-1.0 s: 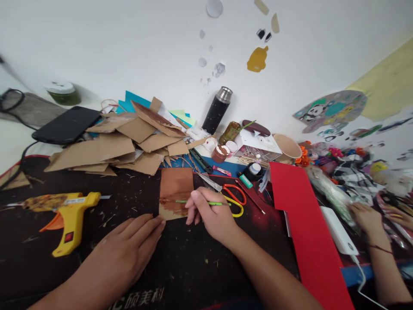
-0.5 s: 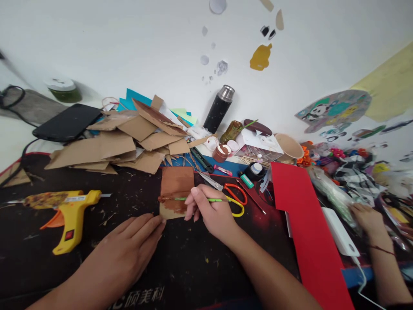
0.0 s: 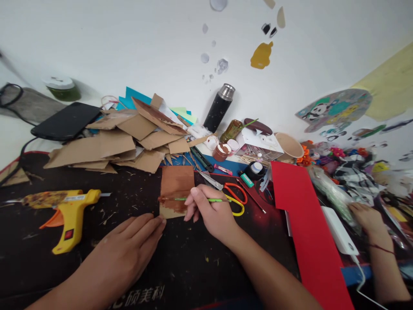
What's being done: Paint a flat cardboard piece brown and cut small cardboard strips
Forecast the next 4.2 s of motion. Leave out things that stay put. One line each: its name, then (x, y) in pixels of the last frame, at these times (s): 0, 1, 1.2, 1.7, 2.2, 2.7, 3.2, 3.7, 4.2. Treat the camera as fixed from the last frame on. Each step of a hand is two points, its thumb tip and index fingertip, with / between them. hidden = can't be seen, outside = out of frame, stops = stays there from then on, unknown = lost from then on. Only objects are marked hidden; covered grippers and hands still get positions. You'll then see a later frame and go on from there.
green-handled paintbrush: (192, 200) (192, 197) (191, 201) (196, 195) (192, 198) (192, 202) (202, 208) (218, 206) (218, 200)
right hand: (190, 186)/(186, 205) (190, 184)/(185, 202) (191, 186)/(185, 206) (195, 181)/(189, 199) (191, 184)/(186, 203) (193, 186)/(187, 206) (205, 192)/(199, 213) (223, 190)/(215, 208) (223, 186)/(213, 203)

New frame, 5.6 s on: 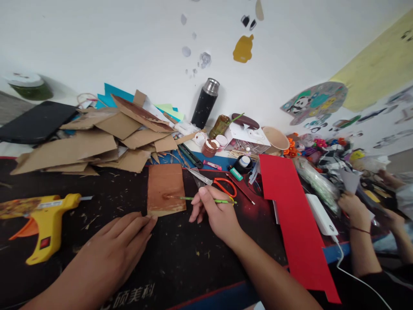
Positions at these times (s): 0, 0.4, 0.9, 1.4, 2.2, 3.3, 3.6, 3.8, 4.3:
green-handled paintbrush: (199, 200) (186, 205) (198, 208) (214, 203) (220, 204) (218, 208) (209, 206) stops
right hand: (199, 185)/(193, 203) (185, 192)/(180, 212) (199, 194)/(193, 213) (216, 189)/(208, 205) (222, 190)/(212, 208) (219, 193)/(211, 212) (212, 191)/(203, 210) (211, 191)/(203, 209) (214, 191)/(206, 210)

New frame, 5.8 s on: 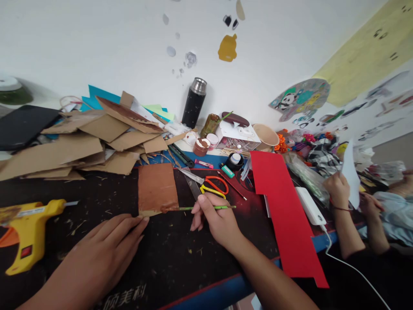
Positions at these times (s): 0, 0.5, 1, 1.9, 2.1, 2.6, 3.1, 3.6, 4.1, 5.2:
green-handled paintbrush: (197, 208) (210, 205) (211, 195) (207, 206) (199, 203) (211, 203) (211, 206) (211, 207) (195, 210) (230, 194)
brown-painted cardboard piece: (157, 189) (157, 189) (157, 189) (157, 189) (157, 189) (157, 189) (157, 189) (157, 189) (157, 189) (169, 194)
left hand: (133, 244)/(147, 228) (128, 242)/(148, 228) (126, 243)/(146, 229) (130, 242)/(149, 228) (134, 242)/(149, 226) (132, 242)/(149, 226) (134, 242)/(149, 226) (133, 242)/(149, 225) (132, 243)/(148, 227) (155, 244)/(177, 226)
right hand: (198, 194)/(192, 213) (211, 190)/(203, 209) (211, 181)/(203, 198) (207, 190)/(202, 210) (199, 190)/(192, 209) (211, 189)/(205, 207) (212, 191)/(205, 210) (210, 193)/(204, 212) (196, 195)/(190, 215) (242, 182)/(225, 196)

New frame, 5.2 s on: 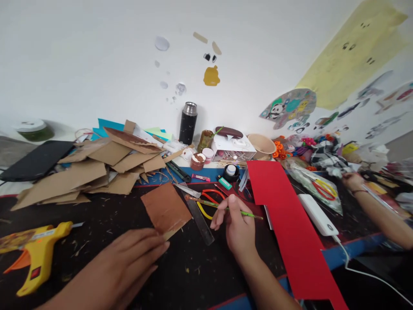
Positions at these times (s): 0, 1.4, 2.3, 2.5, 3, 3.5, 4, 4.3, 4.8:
green-handled paintbrush: (223, 207) (223, 215) (220, 218) (219, 219) (213, 220) (212, 215) (206, 219) (205, 216) (206, 214)
brown-painted cardboard piece: (166, 210) (163, 218) (148, 216) stops
left hand: (152, 263)/(173, 242) (154, 231)/(170, 195) (126, 237)/(131, 199) (129, 238)/(131, 198) (134, 240)/(136, 199) (135, 240)/(135, 199) (135, 241)/(131, 197) (135, 242)/(132, 197) (135, 241)/(128, 199)
right hand: (232, 194)/(219, 209) (232, 201)/(220, 217) (230, 203)/(218, 220) (226, 204)/(217, 221) (220, 203)/(211, 221) (217, 201)/(208, 217) (206, 205)/(200, 223) (205, 203)/(200, 220) (206, 200)/(200, 218)

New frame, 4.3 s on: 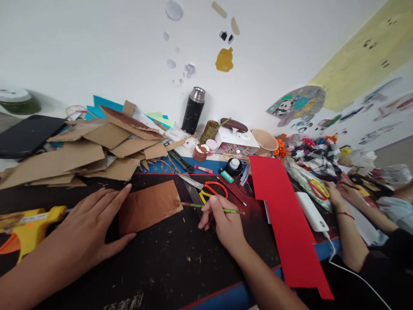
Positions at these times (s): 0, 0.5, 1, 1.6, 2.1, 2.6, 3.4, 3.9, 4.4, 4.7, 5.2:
green-handled paintbrush: (209, 208) (210, 206) (210, 201) (202, 186) (210, 203) (206, 213) (201, 213) (214, 209) (203, 211) (213, 209) (212, 200)
right hand: (211, 195)/(202, 211) (212, 192)/(203, 209) (211, 186)/(203, 203) (201, 174)/(195, 190) (210, 190)/(203, 207) (205, 199)/(197, 219) (201, 199)/(193, 218) (215, 193)/(208, 212) (205, 195)/(198, 216) (214, 193)/(208, 212) (213, 184)/(207, 203)

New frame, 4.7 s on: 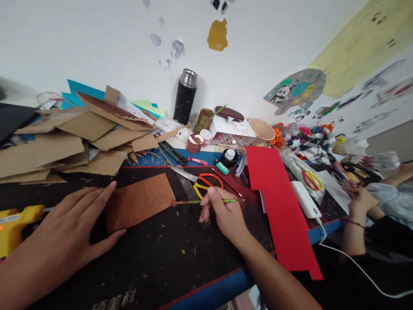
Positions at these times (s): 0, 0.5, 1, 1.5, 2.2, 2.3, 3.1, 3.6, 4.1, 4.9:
green-handled paintbrush: (207, 201) (206, 193) (204, 191) (210, 203) (208, 200) (205, 199) (208, 198) (206, 201) (201, 191) (200, 192)
right hand: (207, 186)/(202, 205) (207, 176)/(201, 195) (203, 175)/(198, 194) (209, 188)/(203, 207) (208, 184)/(202, 203) (205, 183)/(200, 203) (209, 182)/(204, 201) (206, 185)/(200, 205) (201, 175)/(196, 194) (199, 177)/(194, 196)

